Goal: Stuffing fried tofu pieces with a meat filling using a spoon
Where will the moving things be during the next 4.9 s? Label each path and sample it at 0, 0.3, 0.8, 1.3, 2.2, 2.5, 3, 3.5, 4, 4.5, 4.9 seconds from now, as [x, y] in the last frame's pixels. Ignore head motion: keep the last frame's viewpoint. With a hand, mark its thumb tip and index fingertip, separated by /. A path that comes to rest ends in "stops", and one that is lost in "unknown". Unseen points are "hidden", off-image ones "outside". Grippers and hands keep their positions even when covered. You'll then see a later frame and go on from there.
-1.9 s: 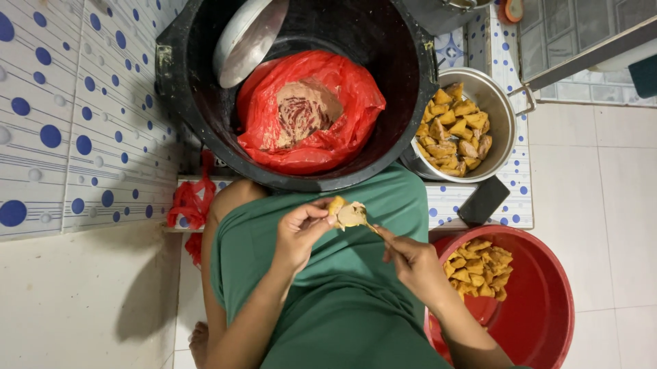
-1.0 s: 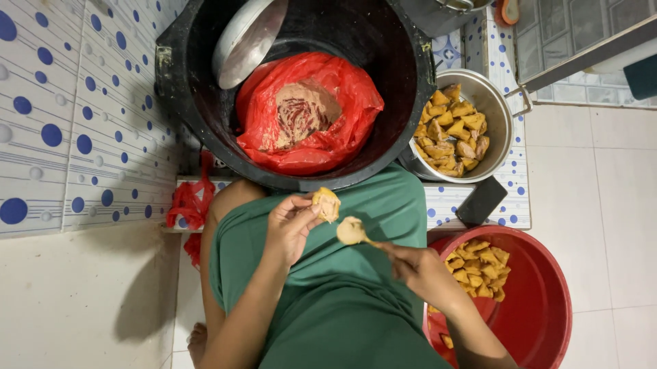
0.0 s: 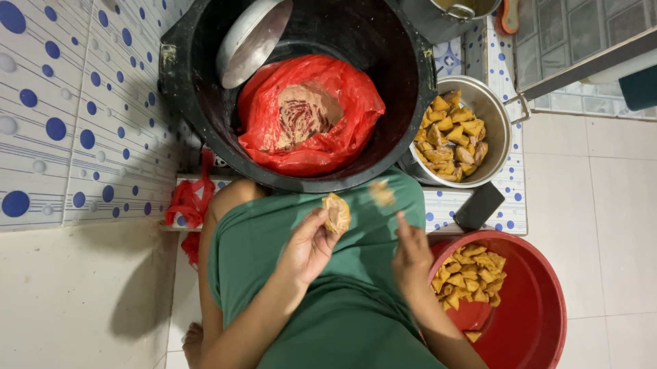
gold metal spoon: [392, 207] [386, 232] [378, 232] [394, 217] [490, 152] [493, 165] [504, 292] [484, 309] [477, 300] [532, 283] [401, 261]
fried tofu piece: [336, 213] [336, 211] [349, 229] [366, 245] [470, 155] stops
fried tofu piece: hidden hidden hidden hidden hidden hidden hidden hidden [457, 294] [503, 274] [390, 245]
left hand: [324, 210]/[323, 214] [325, 211]/[324, 209] [344, 228]/[345, 222] [358, 240]/[360, 236] [372, 214]/[374, 211] [363, 212]/[366, 210] [377, 221]/[381, 218] [375, 228]/[377, 224] [377, 235]/[381, 229] [377, 239]/[380, 235] [365, 252]/[366, 236]
right hand: [405, 235]/[399, 217] [406, 250]/[394, 238] [403, 248]/[385, 236] [384, 251]/[382, 219] [479, 172]/[486, 164] [476, 184]/[491, 175] [480, 286]/[486, 287] [469, 309]/[484, 312] [470, 305]/[469, 302] [499, 270]/[503, 272] [406, 265]/[412, 255]

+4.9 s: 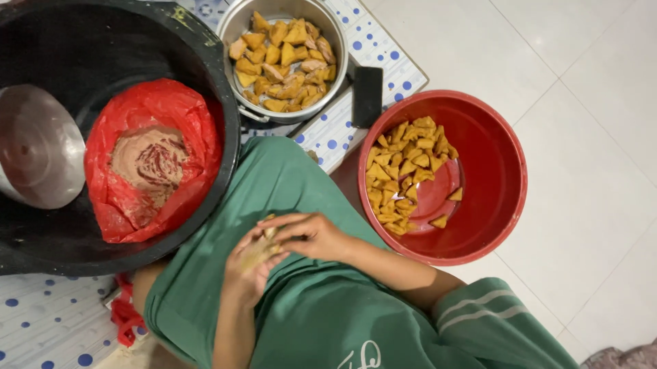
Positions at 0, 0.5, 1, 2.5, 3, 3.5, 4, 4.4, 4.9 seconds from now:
gold metal spoon: [265, 251] [297, 212] [286, 213] [149, 171] [155, 194] [159, 165] [149, 154] [145, 174] [217, 214]
fried tofu piece: [269, 232] [274, 244] [278, 245] [195, 229] [191, 228] [185, 227] [183, 229] [165, 230] [181, 230]
left hand: [265, 249]/[262, 230] [272, 250]/[268, 231] [277, 252]/[266, 234] [197, 235]/[189, 233] [193, 235]/[184, 233] [186, 232]/[178, 231] [185, 236]/[177, 233] [163, 238]/[165, 237] [179, 236]/[182, 237]
right hand: [277, 248]/[268, 240] [276, 248]/[277, 235] [283, 243]/[280, 231] [170, 170]/[174, 173] [174, 188]/[184, 190] [173, 166]/[182, 168] [167, 153]/[175, 152] [172, 176]/[167, 190] [250, 220]/[221, 215]

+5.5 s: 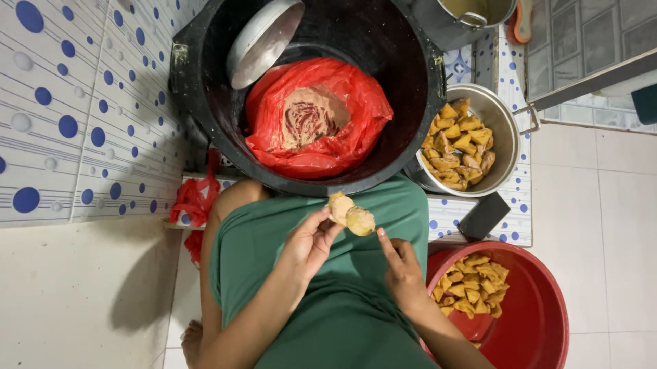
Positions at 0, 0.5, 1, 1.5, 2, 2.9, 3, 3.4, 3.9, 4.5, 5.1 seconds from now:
gold metal spoon: [375, 230] [379, 231] [380, 237] [375, 238] [384, 228] [413, 223] [438, 198] [457, 142] [516, 220] [463, 289] [456, 287]
fried tofu piece: [340, 208] [335, 202] [338, 210] [345, 218] [350, 232] [404, 250] [427, 221] [448, 153] [452, 163] stops
left hand: [326, 210]/[332, 206] [329, 210]/[322, 199] [334, 217]/[326, 204] [338, 223]/[331, 207] [343, 230]/[343, 220] [366, 226]/[381, 250] [364, 221]/[378, 238] [368, 215]/[373, 218] [359, 223]/[365, 221] [363, 231]/[370, 232] [372, 235]/[378, 235]
right hand: [398, 253]/[382, 235] [393, 247]/[382, 232] [406, 256]/[384, 239] [397, 253]/[379, 241] [408, 248]/[389, 230] [410, 261]/[408, 242] [431, 233]/[432, 214] [444, 153]/[449, 155] [495, 225]/[498, 223] [444, 285]/[452, 285] [448, 284]/[466, 290]

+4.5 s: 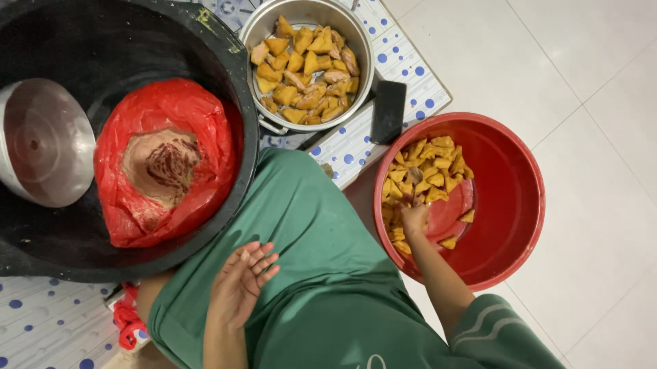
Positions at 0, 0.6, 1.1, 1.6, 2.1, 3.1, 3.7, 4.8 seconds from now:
gold metal spoon: [414, 191] [409, 193] [411, 192] [411, 193] [453, 171] [304, 220] [279, 227] [160, 167]
fried tofu piece: hidden hidden hidden [397, 203] [416, 176] [281, 248] [259, 257] [182, 240]
left hand: [246, 254]/[258, 245] [253, 254]/[264, 245] [254, 256]/[264, 247] [251, 258]/[261, 249] [278, 253]/[289, 243] [295, 269]/[273, 240] [250, 263]/[247, 251] [183, 249]/[180, 245]
right hand: [396, 200]/[403, 194] [400, 196]/[419, 187] [400, 199]/[434, 188] [402, 196]/[433, 187] [414, 186]/[457, 168] [283, 259]/[288, 239] [262, 263]/[266, 249] [181, 169]/[174, 165]

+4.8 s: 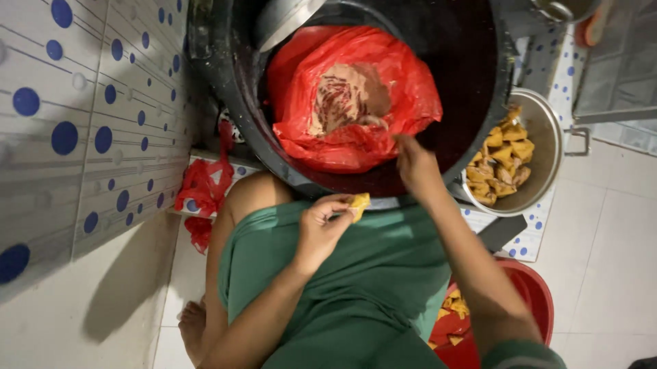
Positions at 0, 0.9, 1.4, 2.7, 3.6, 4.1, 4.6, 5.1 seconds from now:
gold metal spoon: [384, 129] [365, 94] [380, 140] [407, 267] [401, 287] [419, 283] [424, 281] [428, 272]
fried tofu piece: [358, 205] [349, 196] [341, 194] [376, 259] [388, 274] [379, 258] [371, 250] [375, 272]
left hand: [353, 213]/[350, 206] [351, 209]/[347, 207] [339, 201]/[337, 195] [355, 249]/[364, 239] [369, 270]/[362, 261] [360, 251]/[356, 245] [352, 244]/[348, 238] [360, 262]/[360, 252]
right hand: [400, 150]/[393, 139] [374, 107]/[379, 82] [395, 152]/[380, 135] [419, 294]/[416, 280] [418, 304]/[401, 288] [436, 304]/[419, 284] [445, 306]/[427, 283] [446, 301]/[429, 279]

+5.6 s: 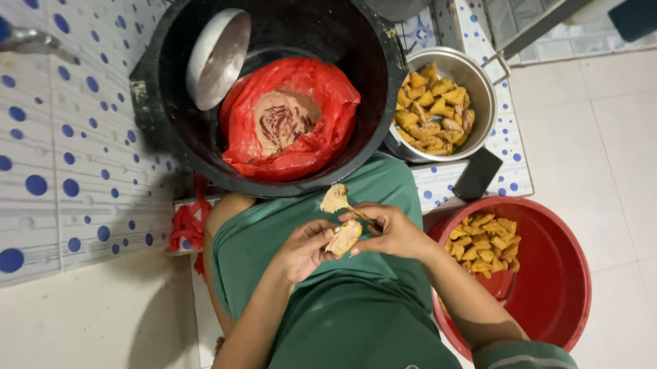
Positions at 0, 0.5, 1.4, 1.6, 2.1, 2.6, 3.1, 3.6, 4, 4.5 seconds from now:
gold metal spoon: [353, 210] [371, 207] [471, 72] [473, 62] [514, 215] [470, 252] [509, 253] [417, 222] [410, 225] [404, 225]
fried tofu piece: [344, 238] [363, 235] [460, 84] [464, 80] stops
fried tofu piece: hidden hidden hidden hidden hidden [447, 257] [482, 253] [389, 242] [387, 243] [382, 244]
left hand: [333, 232]/[336, 229] [353, 229]/[354, 228] [339, 194]/[347, 197] [342, 192]/[350, 194] [340, 207]/[347, 207] [350, 225]/[359, 223] [360, 230]/[366, 228] [390, 254]/[386, 228] [382, 252]/[380, 234] [374, 243]/[380, 234]
right hand: [348, 253]/[341, 218] [364, 243]/[363, 220] [459, 82]/[467, 80] [463, 83]/[473, 70] [497, 216]/[504, 215] [452, 255]/[459, 251] [481, 246]/[490, 249] [393, 243]/[398, 230] [385, 248]/[391, 238] [387, 246]/[389, 238]

